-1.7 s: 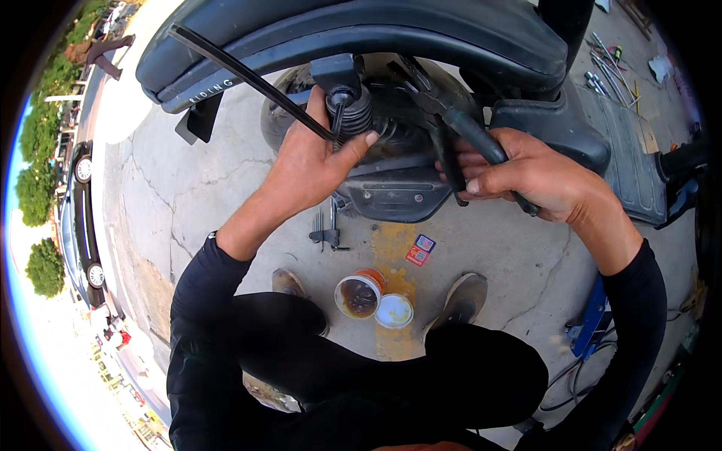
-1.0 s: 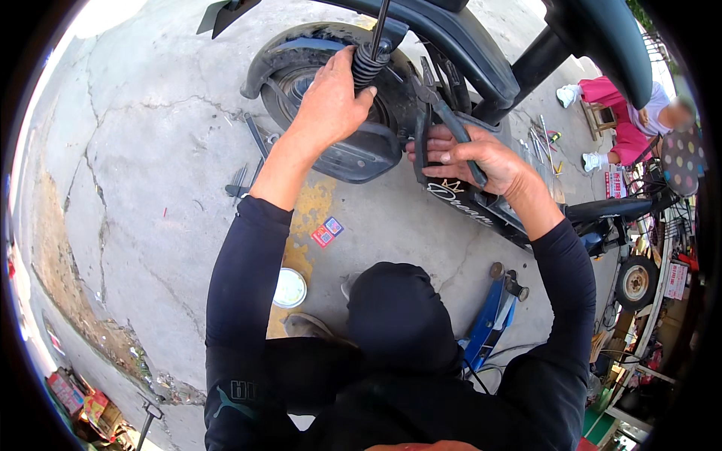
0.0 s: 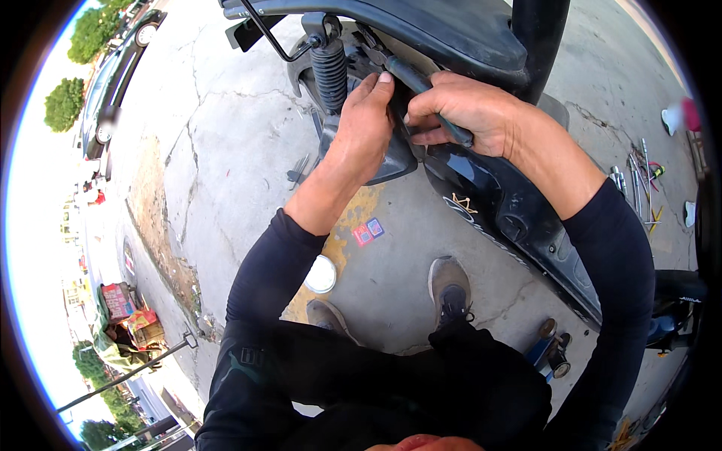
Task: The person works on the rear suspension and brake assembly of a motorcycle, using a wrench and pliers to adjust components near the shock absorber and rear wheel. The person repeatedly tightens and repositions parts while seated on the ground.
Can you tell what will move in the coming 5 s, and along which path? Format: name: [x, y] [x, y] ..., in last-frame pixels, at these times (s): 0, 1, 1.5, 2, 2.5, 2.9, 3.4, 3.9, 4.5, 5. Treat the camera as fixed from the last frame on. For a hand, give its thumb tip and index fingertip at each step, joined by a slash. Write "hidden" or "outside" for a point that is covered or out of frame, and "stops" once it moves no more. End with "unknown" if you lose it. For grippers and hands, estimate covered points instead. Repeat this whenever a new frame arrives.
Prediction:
black L-shaped hex key: [269, 34] [269, 34] [269, 34] [269, 34] [269, 34] [269, 34] [269, 34] [257, 10] [324, 85] [288, 71]
dark-handled pliers: [397, 72] [395, 62] [392, 51] [403, 54] [417, 69] [409, 69] [398, 75] [401, 77] [403, 76] [394, 77]
left hand: [385, 73]/[405, 74] [377, 65]/[387, 61] [419, 55]/[393, 51] [417, 45]/[406, 43] [403, 46]/[406, 49] [399, 43]/[410, 43] [402, 54]/[402, 63] outside [371, 148]/[367, 122] [263, 65]/[264, 52]
right hand: [406, 117]/[406, 109] [424, 82]/[426, 53] [425, 81]/[430, 52] [420, 91]/[439, 55] [416, 95]/[410, 86] [412, 100]/[400, 80] [421, 99]/[410, 88] [420, 103]/[403, 94] [427, 108]/[403, 88] [417, 105]/[400, 94]

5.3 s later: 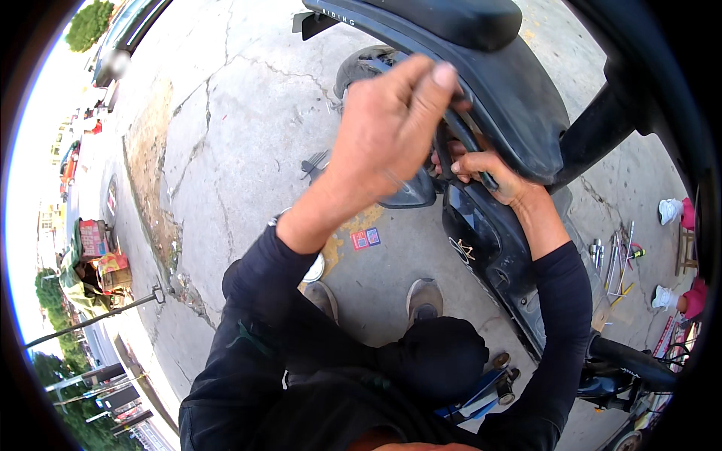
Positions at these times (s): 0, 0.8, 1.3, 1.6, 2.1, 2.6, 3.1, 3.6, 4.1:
black L-shaped hex key: [352, 77] [370, 55] [391, 116] [394, 125] [352, 84] [370, 100] [389, 118] [388, 117] [378, 107]
dark-handled pliers: [453, 135] [450, 125] [449, 128] [448, 126] [444, 123] [487, 180] [454, 127] [467, 136] [448, 126]
left hand: [455, 91]/[451, 94] outside [410, 161]/[422, 139] [420, 167]/[394, 136] [329, 77]/[331, 64] [484, 85]/[472, 89] [421, 172]/[434, 163] [390, 111]/[416, 144] [385, 111]/[386, 140]
right hand: [463, 165]/[444, 133] [464, 166]/[443, 135] [464, 168]/[445, 134] [466, 168]/[443, 132] [463, 168]/[441, 130] [460, 160]/[447, 129] [465, 157]/[450, 147] [472, 162]/[448, 135] [466, 170]/[441, 133]

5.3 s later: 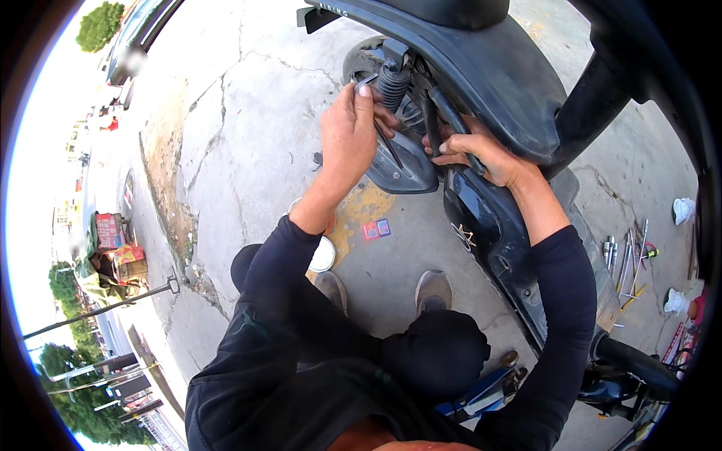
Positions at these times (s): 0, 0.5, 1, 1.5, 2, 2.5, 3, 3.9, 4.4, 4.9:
black L-shaped hex key: [381, 131] [403, 128] [383, 100] [382, 89] [392, 94] [388, 90] [333, 122] [307, 115] [287, 125] [358, 160]
dark-handled pliers: [439, 113] [442, 112] [446, 111] [458, 112] [474, 127] [458, 112] [448, 142] [466, 162] [481, 173] [488, 185]
left hand: [365, 86]/[379, 102] [377, 70]/[397, 88] [390, 102]/[414, 116] [373, 90]/[402, 134] [385, 101]/[401, 137] [390, 91]/[403, 129] [337, 125]/[354, 139] [307, 121]/[325, 137] [277, 143]/[285, 137] [334, 169]/[346, 171]
right hand: [447, 144]/[431, 116] [449, 143]/[431, 119] [449, 140]/[435, 121] [452, 152]/[438, 125] [455, 156]/[441, 121] [458, 148]/[443, 118] [453, 180]/[435, 158] [460, 199]/[476, 176] [476, 209]/[490, 173] [466, 208]/[494, 180]

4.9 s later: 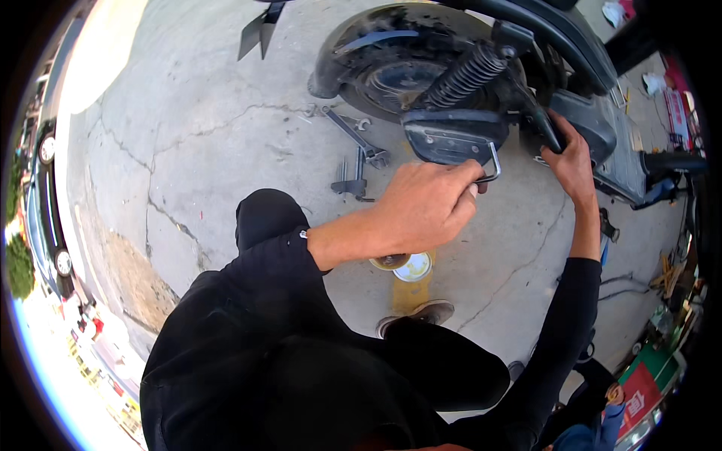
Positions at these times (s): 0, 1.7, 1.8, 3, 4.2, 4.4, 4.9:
black L-shaped hex key: [490, 174] [487, 228] [489, 236] [345, 200] [352, 210] [355, 216] [356, 217]
dark-handled pliers: [539, 117] [465, 213] stops
left hand: [476, 199]/[479, 191] [403, 179]/[419, 176] [403, 179]/[417, 178] [456, 100]/[459, 97] [469, 87]/[470, 91] stops
right hand: [550, 151]/[551, 113] [510, 229]/[507, 221] [511, 234]/[508, 226] [359, 180]/[366, 183] [359, 190]/[367, 191] [363, 195]/[369, 195] [365, 197]/[371, 198]

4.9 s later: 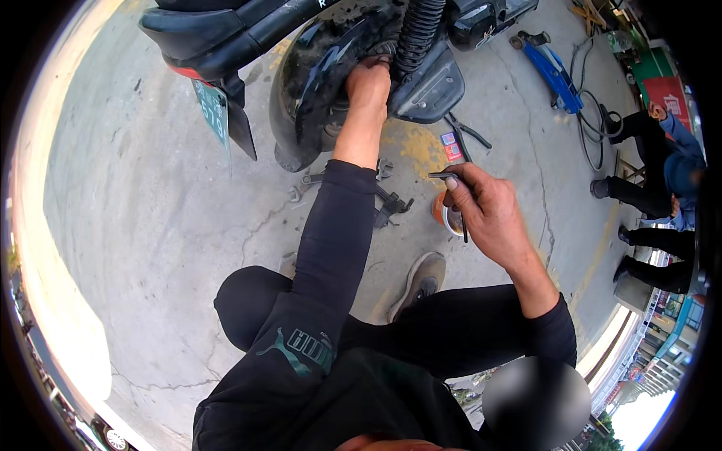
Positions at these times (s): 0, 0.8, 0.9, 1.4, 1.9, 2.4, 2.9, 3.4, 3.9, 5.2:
black L-shaped hex key: [460, 203] [448, 179] [438, 167] [620, 200] [625, 219] [524, 142] hidden hidden hidden [438, 194]
left hand: [390, 55]/[388, 55] [375, 53]/[372, 56] [367, 56]/[365, 53] [362, 73]/[363, 57] [348, 77]/[351, 55] [358, 82]/[360, 58] [365, 80]/[365, 57] [362, 79]/[362, 55] [368, 80]/[369, 58] [398, 89]/[401, 76]
right hand: [451, 182]/[449, 181] [449, 182]/[448, 178] [449, 179]/[451, 175] [654, 185]/[669, 185] [655, 163]/[671, 161] [528, 154]/[541, 121] [445, 188]/[464, 144] [439, 191]/[456, 149] [440, 192]/[458, 151] [450, 199]/[459, 155]

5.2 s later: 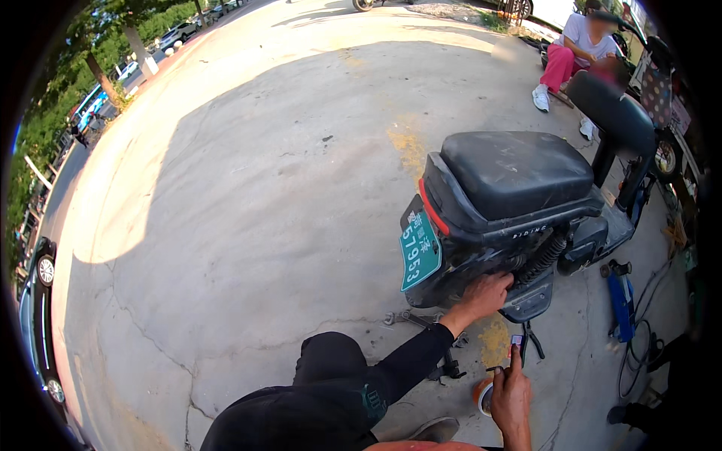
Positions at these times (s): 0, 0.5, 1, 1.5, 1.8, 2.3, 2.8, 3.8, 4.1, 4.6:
black L-shaped hex key: [495, 370] hidden hidden hidden hidden hidden [547, 418] [475, 443] [499, 449] [494, 356]
dark-handled pliers: [529, 338] [529, 338] [529, 338] [529, 338] [529, 338] [529, 338] [529, 338] [529, 338] [543, 359] [498, 314]
left hand: [505, 289]/[511, 281] [496, 256]/[495, 256] [495, 248]/[491, 251] [486, 252]/[487, 253] [489, 253]/[492, 254] [488, 288]/[500, 267] [506, 274]/[504, 268] [523, 342]/[516, 339] [535, 368]/[525, 361] [496, 332]/[491, 330]
right hand: [502, 375]/[521, 349] [488, 378]/[510, 355] [489, 366]/[507, 346] [490, 364]/[510, 344] [494, 362]/[510, 346] [488, 367]/[499, 358] [554, 392]/[553, 390] [480, 439]/[481, 439] [510, 441]/[506, 440] [504, 337]/[494, 335]

